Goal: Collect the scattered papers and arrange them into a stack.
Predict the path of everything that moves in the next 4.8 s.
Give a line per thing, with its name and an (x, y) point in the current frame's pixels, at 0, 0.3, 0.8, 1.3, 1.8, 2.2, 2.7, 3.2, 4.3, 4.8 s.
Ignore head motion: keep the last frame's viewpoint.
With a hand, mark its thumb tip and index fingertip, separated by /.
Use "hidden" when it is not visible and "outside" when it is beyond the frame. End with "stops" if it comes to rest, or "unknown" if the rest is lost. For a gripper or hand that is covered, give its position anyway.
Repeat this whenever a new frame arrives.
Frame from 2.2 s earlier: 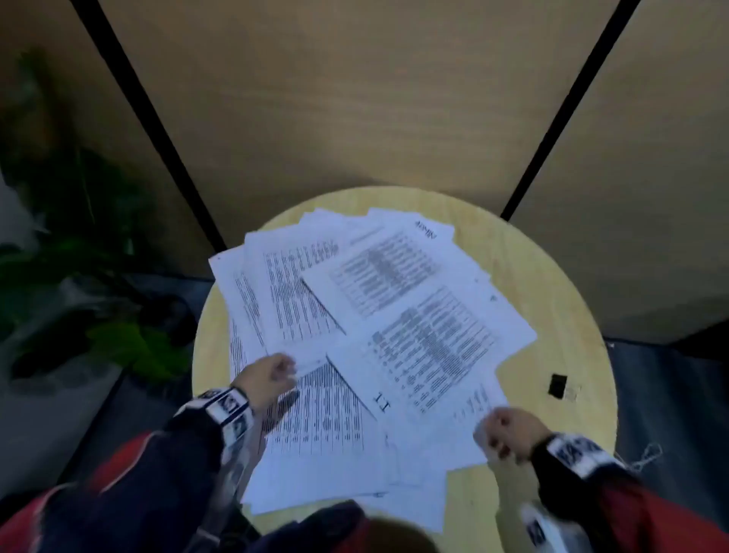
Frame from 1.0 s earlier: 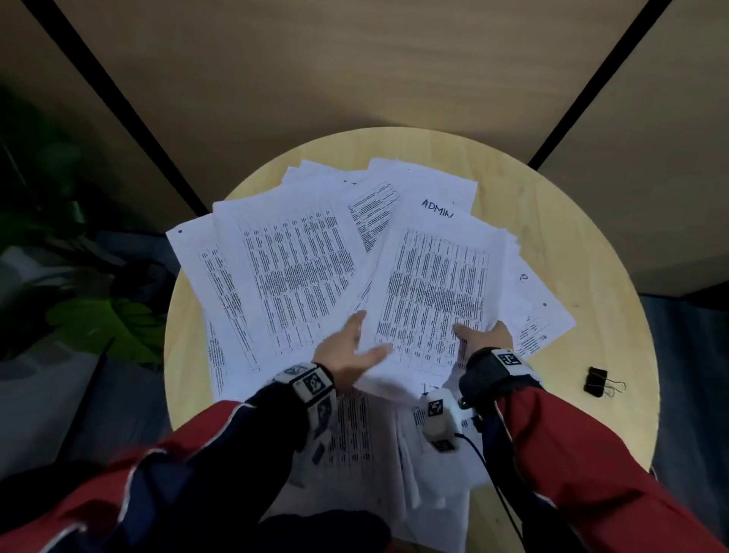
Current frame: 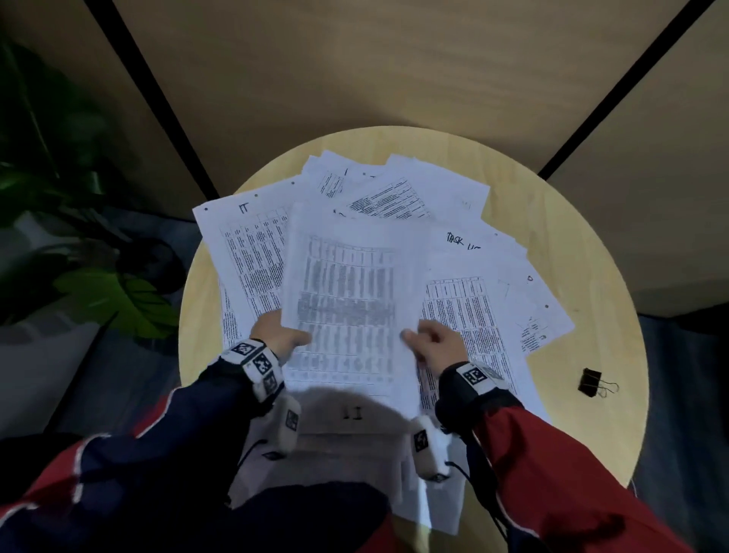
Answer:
stack of printed white papers: (347, 319) (319, 333) (353, 338) (358, 340) (352, 347) (374, 332) (360, 343) (303, 348) (310, 352) (312, 358)
left hand: (311, 334)/(302, 328) (277, 350)/(265, 335) (298, 360)/(288, 348) (280, 354)/(268, 337) (296, 349)/(295, 337) (299, 351)/(294, 346) (308, 353)/(291, 336) (224, 356)/(223, 348) (231, 359)/(227, 350) (230, 367)/(227, 360)
right hand: (404, 335)/(412, 329) (477, 353)/(524, 347) (437, 356)/(459, 352) (504, 339)/(501, 333) (663, 224)/(652, 182) (478, 306)/(481, 295) (419, 344)/(423, 327) (387, 341)/(392, 335) (448, 371)/(477, 342) (428, 382)/(441, 390)

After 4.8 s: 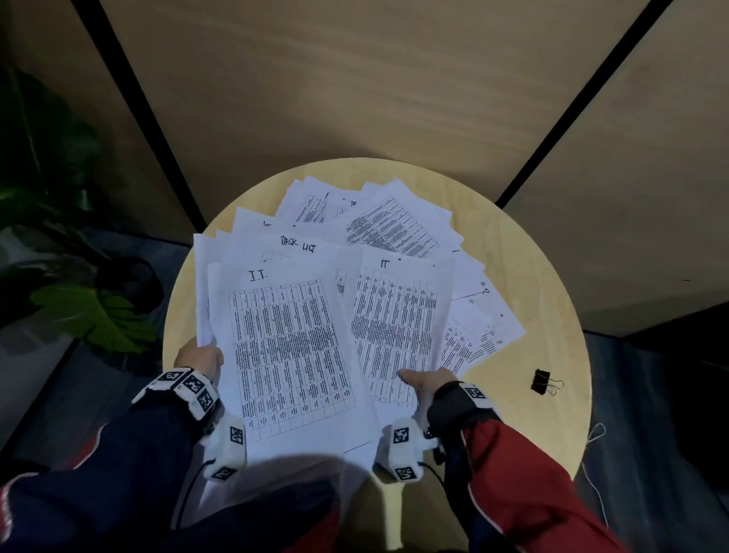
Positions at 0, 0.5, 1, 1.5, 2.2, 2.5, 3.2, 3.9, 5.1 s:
stack of printed white papers: (290, 359) (313, 359) (327, 352) (311, 346) (347, 351) (334, 349) (415, 169) (412, 248) (393, 246)
left hand: (212, 368)/(211, 359) (240, 363)/(243, 354) (256, 357)/(254, 347) (285, 364)/(275, 350) (276, 357)/(270, 354) (292, 349)/(280, 335) (347, 235)/(333, 200) (358, 289)/(343, 261) (347, 235)/(334, 201)
right hand: (398, 381)/(410, 390) (440, 362)/(452, 355) (531, 300)/(523, 291) (561, 209)/(612, 152) (414, 328)/(416, 322) (380, 341)/(383, 321) (463, 224)/(491, 241) (431, 307)/(469, 319) (454, 166)/(593, 56)

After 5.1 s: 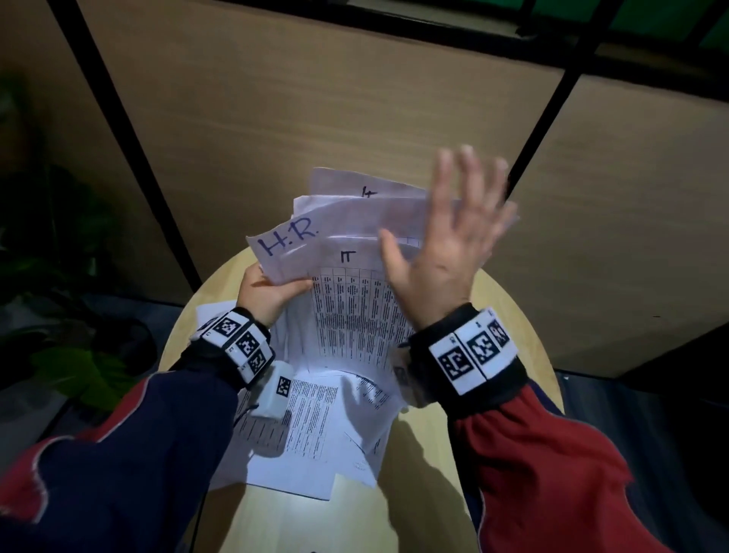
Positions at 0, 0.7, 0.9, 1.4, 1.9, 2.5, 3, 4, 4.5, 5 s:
stack of printed white papers: (353, 291) (354, 306) (353, 302) (363, 318) (276, 344) (272, 370) (256, 372) (244, 410) (261, 406) (275, 416)
left hand: (315, 283)/(302, 256) (318, 285)/(305, 246) (323, 259)/(308, 245) (296, 311)/(311, 301) (223, 316)/(224, 315) (223, 340)/(227, 340) (208, 352)/(205, 352) (188, 395)/(189, 397) (202, 390)/(200, 386) (226, 390)/(212, 382)
right hand: (380, 226)/(452, 155) (390, 289)/(406, 273) (391, 287)/(401, 279) (392, 312)/(389, 333) (401, 338)/(399, 337) (369, 330)/(378, 349) (403, 359)/(416, 366) (383, 406)/(394, 397) (437, 372)/(438, 369) (438, 313)/(442, 309)

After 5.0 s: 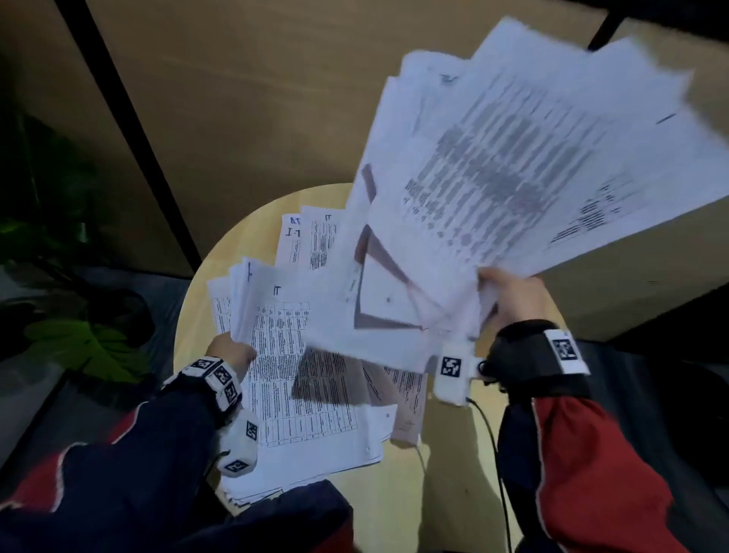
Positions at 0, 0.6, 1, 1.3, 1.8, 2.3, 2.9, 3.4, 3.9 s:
stack of printed white papers: (302, 382) (315, 362) (282, 356) (282, 353) (288, 352) (290, 355) (303, 367) (302, 383) (314, 358)
left hand: (252, 357)/(234, 349) (277, 338)/(221, 347) (243, 362)/(224, 357) (240, 359)/(226, 353) (245, 356)/(235, 351) (248, 363)/(231, 359) (266, 371)/(232, 356) (262, 376)/(236, 365) (265, 327)/(246, 355)
right hand: (482, 274)/(486, 269) (384, 352)/(384, 358) (402, 316)/(413, 316) (390, 330)/(393, 334) (423, 343)/(462, 337) (453, 347)/(455, 342) (443, 300)/(451, 284) (429, 223)/(438, 199) (374, 357)/(379, 346)

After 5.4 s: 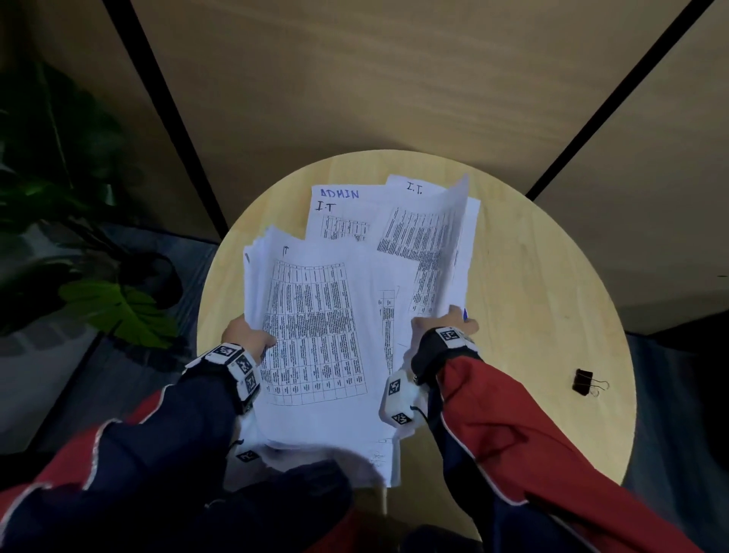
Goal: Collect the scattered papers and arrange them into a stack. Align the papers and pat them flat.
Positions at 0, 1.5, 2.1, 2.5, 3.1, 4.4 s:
stack of printed white papers: (317, 340) (324, 339) (342, 343) (344, 345) (342, 353) (497, 297)
left hand: (273, 342)/(260, 333) (285, 343)/(255, 335) (285, 300)/(278, 318) (287, 321)/(265, 328) (301, 337)/(258, 319) (447, 276)/(440, 250)
right hand: (415, 328)/(444, 315) (537, 234)/(553, 222) (416, 349)/(428, 342) (415, 366)/(433, 344) (391, 371)/(395, 346) (562, 284)/(573, 270)

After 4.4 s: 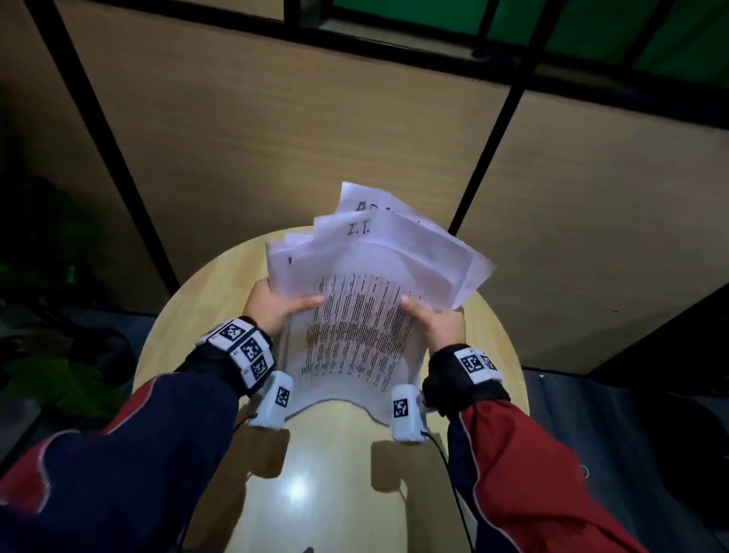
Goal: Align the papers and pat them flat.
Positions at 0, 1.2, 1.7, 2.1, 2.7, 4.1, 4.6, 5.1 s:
stack of printed white papers: (359, 314) (349, 352) (344, 418) (328, 447) (325, 427) (325, 433) (319, 438) (322, 429)
left hand: (321, 301)/(311, 281) (303, 347)/(287, 334) (295, 379)/(277, 368) (294, 438)/(285, 373) (286, 412)/(269, 355) (279, 372)/(257, 353) (258, 366)/(221, 377) (271, 385)/(226, 342)
right hand: (401, 300)/(414, 292) (404, 345)/(423, 322) (417, 356)/(494, 311) (325, 335)/(318, 317) (364, 393)/(383, 368) (406, 350)/(397, 323) (444, 350)/(431, 344) (443, 335)/(437, 354)

